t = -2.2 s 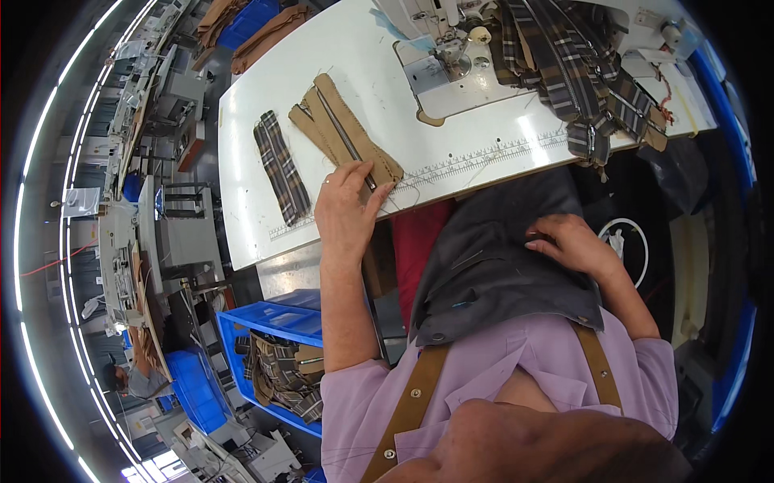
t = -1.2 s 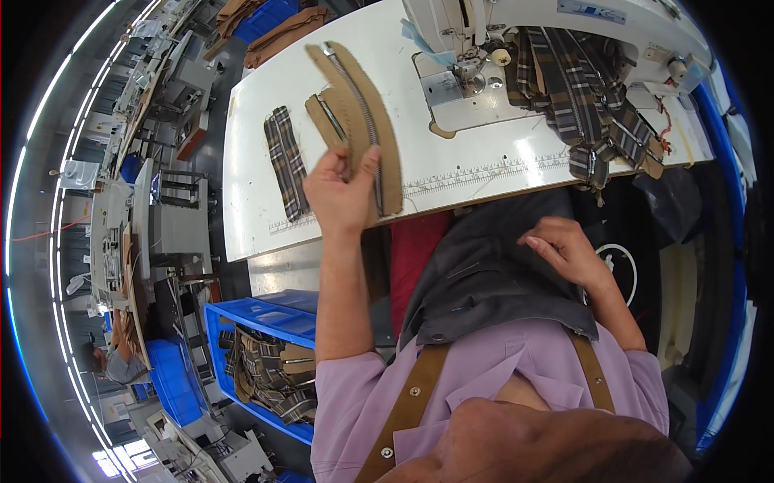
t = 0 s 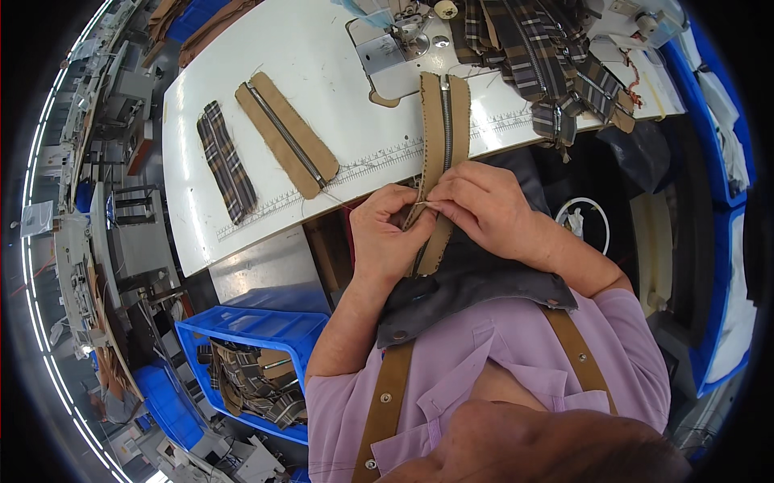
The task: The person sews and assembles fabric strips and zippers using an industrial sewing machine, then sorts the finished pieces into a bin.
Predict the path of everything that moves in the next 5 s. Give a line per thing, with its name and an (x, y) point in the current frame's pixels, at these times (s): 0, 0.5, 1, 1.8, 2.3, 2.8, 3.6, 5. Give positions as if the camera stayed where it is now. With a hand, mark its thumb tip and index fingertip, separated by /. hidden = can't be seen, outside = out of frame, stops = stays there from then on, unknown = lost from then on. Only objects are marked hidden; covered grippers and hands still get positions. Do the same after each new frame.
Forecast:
tan and plaid zipper panel: (441, 171) (438, 171) (437, 171) (433, 164) (445, 147) (429, 148) (449, 136) (458, 138)
left hand: (425, 212)/(424, 199) (429, 208)/(425, 195) (431, 208)/(427, 196) (423, 202)/(411, 193) (437, 201)/(427, 185) (422, 189)/(412, 184) (433, 184)/(425, 174) (432, 183)/(427, 169)
right hand: (438, 206)/(439, 197) (443, 195)/(445, 187) (446, 194)/(450, 185) (514, 218)/(519, 211) (443, 215)/(446, 193) (502, 179)/(504, 178) (458, 194)/(457, 194) (461, 198)/(460, 198)

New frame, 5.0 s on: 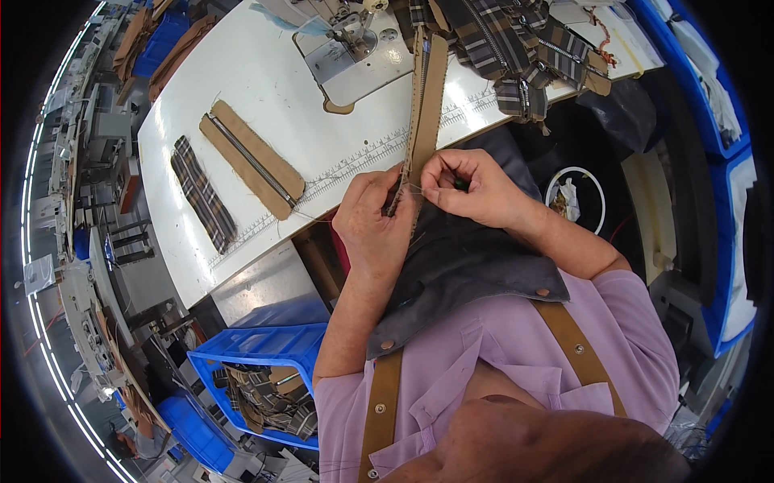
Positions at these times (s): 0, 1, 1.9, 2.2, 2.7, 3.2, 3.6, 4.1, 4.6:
tan and plaid zipper panel: (421, 133) (373, 154) (387, 182) (387, 180) (388, 180) (388, 180) (389, 179) (388, 180) (381, 181)
left hand: (401, 184)/(393, 170) (391, 192)/(339, 156) (411, 194)/(404, 181) (411, 193)/(404, 180) unknown
right hand: (432, 195)/(431, 194) (576, 186)/(581, 198) (442, 182)/(446, 170) (440, 185)/(445, 173) (439, 183)/(446, 174) (440, 185)/(444, 174) (439, 186)/(444, 175) (483, 171)/(478, 170) (496, 172)/(509, 170)

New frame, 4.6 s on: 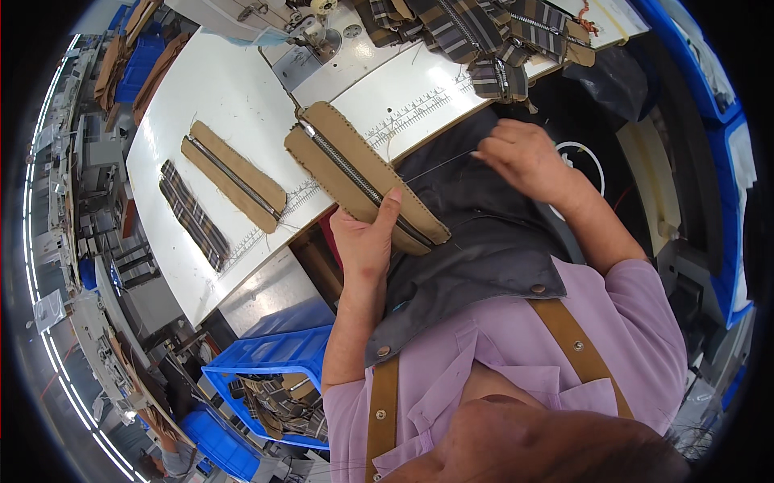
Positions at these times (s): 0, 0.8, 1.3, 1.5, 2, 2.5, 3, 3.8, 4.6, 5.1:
tan and plaid zipper panel: (364, 182) (354, 183) (419, 211) (460, 241) (397, 221) (383, 193) (382, 195) (378, 196) (375, 198) (391, 184)
green-handled seam ripper: hidden hidden hidden hidden hidden hidden hidden (500, 126) (641, 123) (570, 137)
left hand: (395, 191)/(388, 183) (382, 193)/(372, 179) (402, 208)/(396, 194) (438, 217)/(447, 199) (406, 212)/(392, 224) (402, 191)/(389, 170) (402, 188)/(386, 176) (403, 188)/(385, 177) (388, 190)/(367, 176) (386, 183)/(398, 148)
right hand: (484, 158)/(498, 155) (593, 211)/(598, 204) (556, 179)/(559, 180) (511, 173)/(510, 191) (453, 199)/(446, 198) (448, 190)/(441, 182) (448, 174)/(454, 150) (443, 178)/(436, 166) (677, 104)/(672, 96) (552, 157)/(551, 152)

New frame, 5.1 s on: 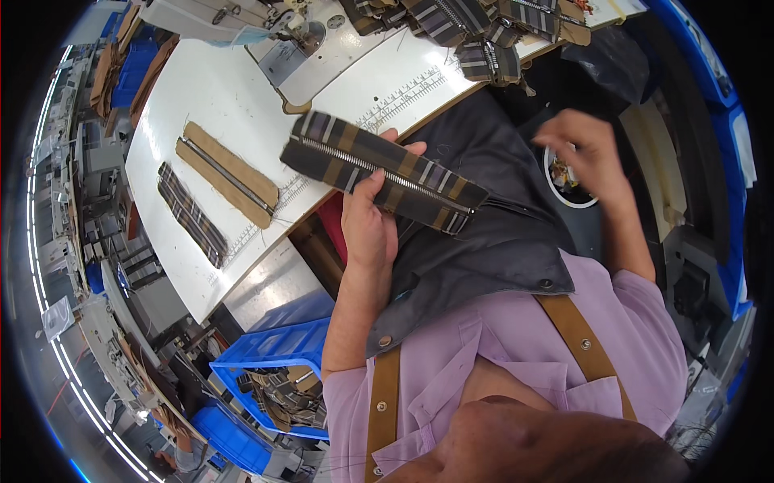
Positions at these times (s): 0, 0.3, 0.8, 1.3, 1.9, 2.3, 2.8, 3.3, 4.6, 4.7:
tan and plaid zipper panel: (382, 171) (367, 172) (370, 170) (371, 170) (372, 169) (375, 181) (362, 192) (361, 184) (173, 271) (222, 229)
green-handled seam ripper: (567, 119) (483, 141) (470, 134) (466, 133) (460, 138) (579, 137) (651, 147) (626, 159) hidden hidden
left hand: (377, 171)/(389, 135) (358, 171)/(387, 131) (347, 160)/(389, 128) (353, 160)/(395, 129) (355, 160)/(395, 130) (352, 162)/(397, 138) (371, 200)/(356, 155) (348, 198)/(336, 148) (153, 283)/(135, 271) (186, 275)/(163, 254)
right hand: (550, 141)/(548, 135) (430, 212)/(420, 201) (416, 199)/(406, 194) (416, 205)/(408, 197) (411, 213)/(407, 202) (513, 123)/(508, 120) (680, 118)/(672, 110) (670, 131)/(657, 131) (591, 188)/(590, 185) (589, 190)/(589, 188)

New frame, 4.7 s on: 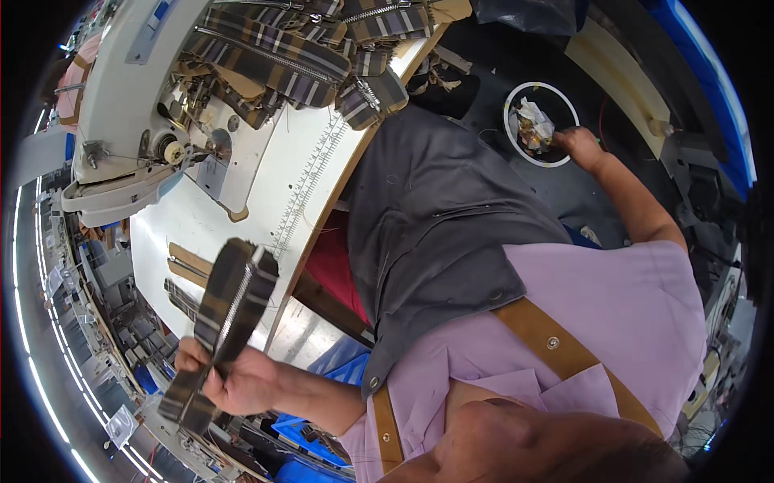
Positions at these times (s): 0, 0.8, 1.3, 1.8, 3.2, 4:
tan and plaid zipper panel: (223, 337) (247, 282) (285, 276) (241, 342) (284, 283) (296, 281)
left hand: (210, 379)/(188, 369) (227, 325)/(207, 308) (274, 293)/(261, 286) (216, 376)/(206, 369) (255, 301)/(244, 273) (270, 292)/(261, 263)
right hand: (558, 146)/(557, 143) (377, 252)/(375, 254) (379, 210)/(408, 218) (492, 140)/(501, 145) (575, 120)/(584, 108) (576, 115)/(571, 108)

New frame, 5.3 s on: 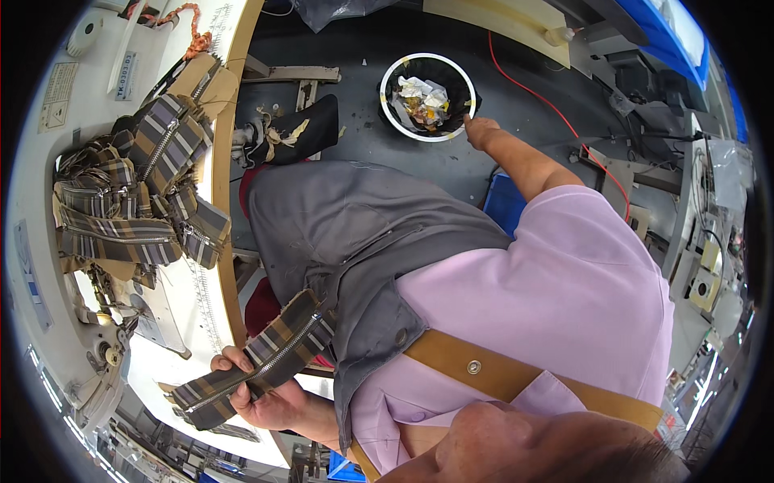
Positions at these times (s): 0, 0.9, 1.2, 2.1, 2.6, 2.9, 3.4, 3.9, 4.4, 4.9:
tan and plaid zipper panel: (258, 365) (250, 365) (198, 328) (144, 240) stops
tan and plaid zipper panel: (195, 405) (195, 405) (195, 405) (219, 375) (246, 359) (251, 348) (249, 354) (251, 341) (248, 348) (254, 335)
green-handled seam ripper: hidden (293, 309) (239, 285) (275, 305) (291, 313) hidden hidden hidden hidden hidden
left hand: (243, 384)/(225, 363) (261, 361)/(228, 336) (246, 384)/(224, 373) (262, 372)/(270, 360) (277, 359)/(268, 341) (264, 353)/(254, 344) (271, 352)/(261, 344) (266, 350)/(257, 343) (274, 347)/(262, 342) (270, 355)/(261, 353)
right hand: (469, 140)/(467, 120) (294, 342)/(296, 323) (239, 310)/(229, 299) (254, 301)/(240, 294) (288, 336)/(290, 325) (266, 353)/(259, 339) (252, 348)/(243, 345) (222, 371)/(233, 350) (251, 353)/(244, 344) (230, 274)/(227, 270)

